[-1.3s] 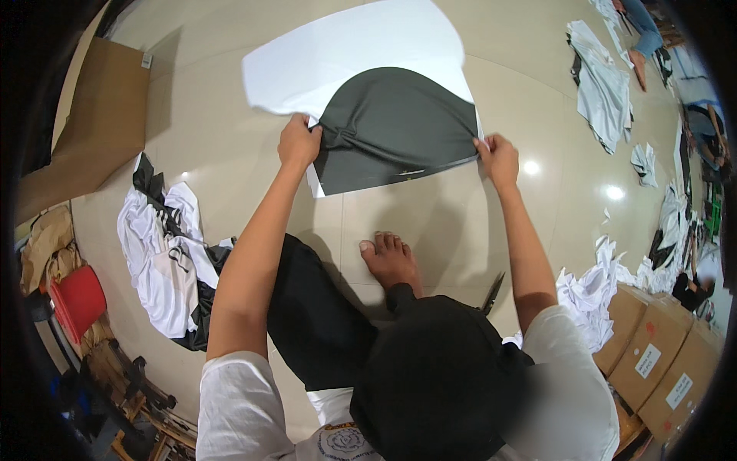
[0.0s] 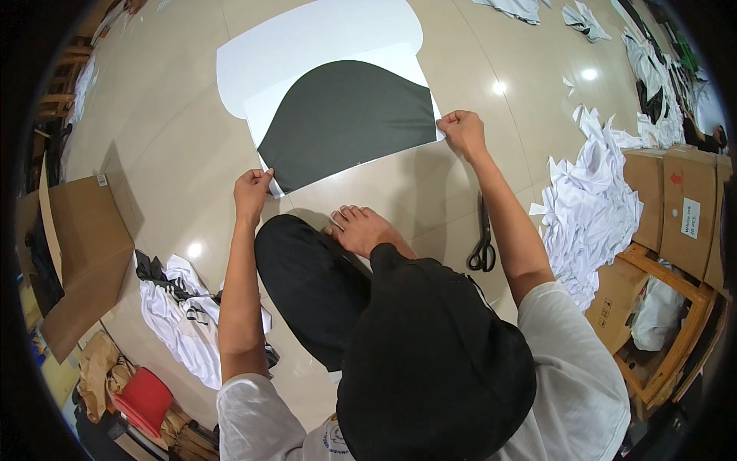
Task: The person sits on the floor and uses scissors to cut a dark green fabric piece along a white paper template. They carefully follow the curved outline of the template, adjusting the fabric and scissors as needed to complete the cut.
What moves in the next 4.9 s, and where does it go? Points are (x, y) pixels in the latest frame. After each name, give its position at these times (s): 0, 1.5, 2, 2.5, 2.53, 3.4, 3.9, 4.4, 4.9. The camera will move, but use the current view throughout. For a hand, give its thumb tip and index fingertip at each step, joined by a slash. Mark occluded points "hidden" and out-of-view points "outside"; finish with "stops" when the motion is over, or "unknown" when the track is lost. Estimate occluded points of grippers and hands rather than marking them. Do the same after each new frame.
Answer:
left hand: (271, 169)/(269, 177) (268, 163)/(264, 172) (273, 178)/(265, 183) (275, 178)/(267, 184) (276, 178)/(267, 184) (274, 176)/(268, 185) (269, 159)/(264, 175) (256, 118)/(250, 130) (253, 119)/(248, 127)
right hand: (438, 122)/(443, 125) (433, 112)/(440, 117) (433, 111)/(441, 117) (435, 111)/(442, 117) (435, 111)/(442, 117) (435, 113)/(442, 117) (430, 107)/(439, 113) (408, 65)/(419, 67) (407, 63)/(417, 64)

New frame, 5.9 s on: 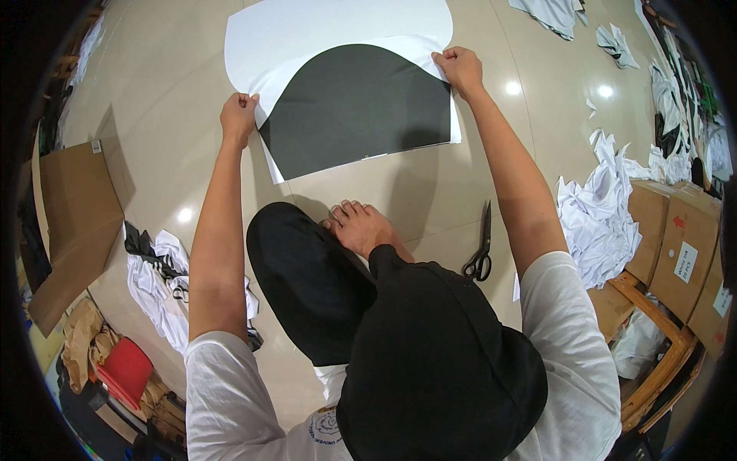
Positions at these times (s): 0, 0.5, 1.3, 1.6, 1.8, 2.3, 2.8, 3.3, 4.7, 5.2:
left hand: (258, 95)/(251, 102) (256, 95)/(249, 101) (260, 111)/(248, 111) (260, 111)/(247, 112) (261, 110)/(248, 110) (353, 126)/(346, 95) (362, 137)/(356, 98) (373, 142)/(366, 101) (298, 118)/(281, 89) (312, 113)/(295, 82)
right hand: (431, 56)/(443, 59) (434, 58)/(444, 59) (449, 120)/(459, 115) (449, 119)/(460, 114) (449, 119)/(460, 114) (447, 92)/(457, 85) (448, 92)/(457, 85) (415, 106)/(432, 83) (468, 274)/(480, 267) (470, 256)/(468, 255)

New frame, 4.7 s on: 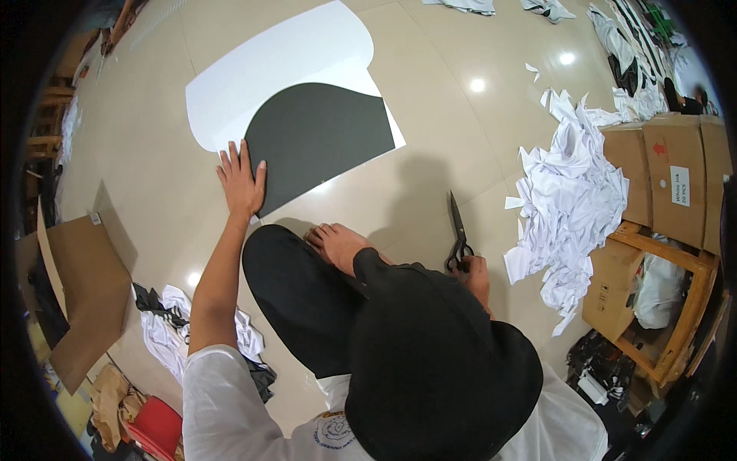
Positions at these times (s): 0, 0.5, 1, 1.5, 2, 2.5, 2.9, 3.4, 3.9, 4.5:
black scissors: (459, 236) (457, 227) (429, 222) (410, 189) (402, 179) (402, 179) (402, 178) (402, 179) (401, 174) (398, 168)
left hand: (261, 164)/(241, 141) (271, 156)/(251, 132) (348, 108)/(330, 83) (304, 115)/(274, 100) unknown
right hand: (456, 269)/(465, 259) (451, 251)/(450, 251) (422, 242)/(432, 253) (404, 215)/(413, 230) (399, 208)/(408, 222) (399, 207)/(407, 221) (399, 206)/(407, 220) (400, 210)/(408, 222) (400, 205)/(408, 219) (397, 199)/(406, 211)

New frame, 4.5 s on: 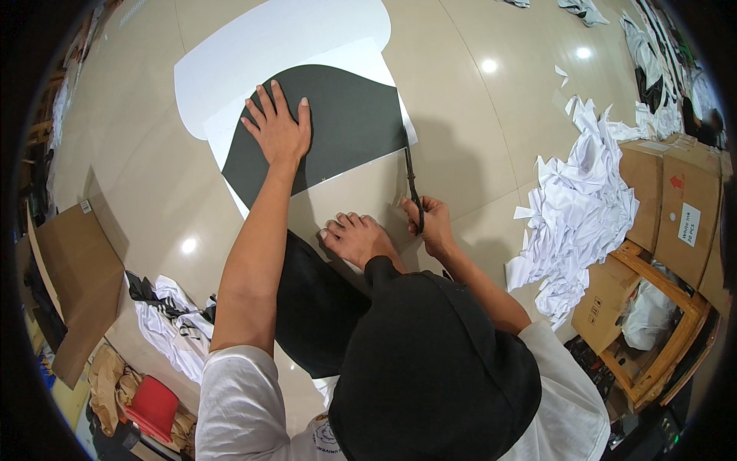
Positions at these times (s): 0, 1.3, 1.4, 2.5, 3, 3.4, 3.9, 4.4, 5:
black scissors: (411, 181) (410, 169) (411, 167) (409, 155) (408, 151) (407, 142) (407, 140) (417, 156) (514, 177)
white fabric offcut strip: hidden hidden hidden hidden hidden hidden hidden (412, 118) (522, 149)
right hand: (403, 200)/(411, 212) (402, 190)/(410, 202) (403, 188)/(411, 201) (400, 171)/(408, 184) (399, 169)/(406, 181) (398, 158)/(406, 171) (399, 156)/(407, 170) (409, 172)/(416, 187) (504, 183)/(507, 197)

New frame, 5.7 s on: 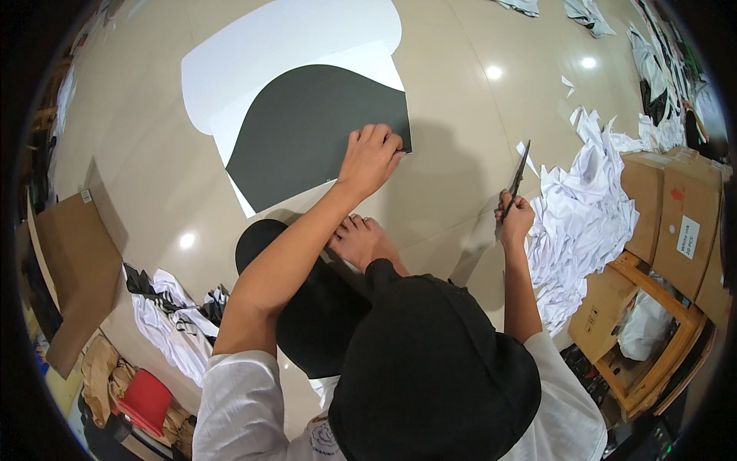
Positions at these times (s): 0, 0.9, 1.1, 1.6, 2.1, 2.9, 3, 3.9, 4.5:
white paper template: (289, 48) (281, 51) (282, 50) (281, 62) stops
black scissors: (516, 183) (315, 239) (313, 242) (303, 235) (289, 241) (285, 235) stops
left hand: (400, 157)/(399, 145) (259, 196)/(245, 199) (262, 195)/(253, 199) (258, 198)/(251, 197) (256, 197)/(254, 198) (257, 202)/(249, 199) stops
right hand: (506, 190)/(509, 206) (321, 264)/(337, 251) (315, 269)/(342, 259) (329, 253)/(346, 230) (288, 257)/(305, 269) (282, 252)/(301, 262) stops

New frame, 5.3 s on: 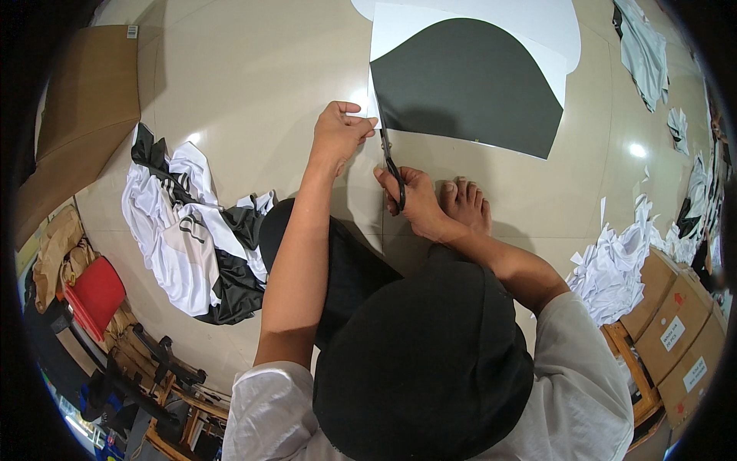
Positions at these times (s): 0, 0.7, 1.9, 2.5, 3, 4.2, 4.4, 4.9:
dark green fabric piece with white border: (466, 83) (466, 83) (466, 82) (467, 82) (467, 82) (458, 77) (458, 78) (366, 64)
white paper template: (468, 9) (468, 9) (468, 9) (468, 9) (468, 9) outside outside outside
black scissors: (388, 154) (388, 138) (386, 129) (385, 121) (384, 119) (597, 237) (587, 233) (560, 201)
white fabric offcut strip: hidden (374, 107) (373, 107) (371, 105) (369, 105) (530, 200) stops
left hand: (376, 121)/(358, 111) (376, 121)/(357, 111) (377, 122)/(357, 111) (377, 122)/(358, 112) (375, 122)/(356, 112) (371, 69)/(348, 69) (364, 74)/(346, 75) (316, 36)/(298, 21)
right hand: (378, 171)/(383, 186) (378, 152)/(382, 168) (375, 141)/(383, 157) (375, 131)/(384, 149) (374, 134)/(384, 148) (583, 245)/(582, 252) (574, 242)/(574, 247) (550, 217)/(554, 221)

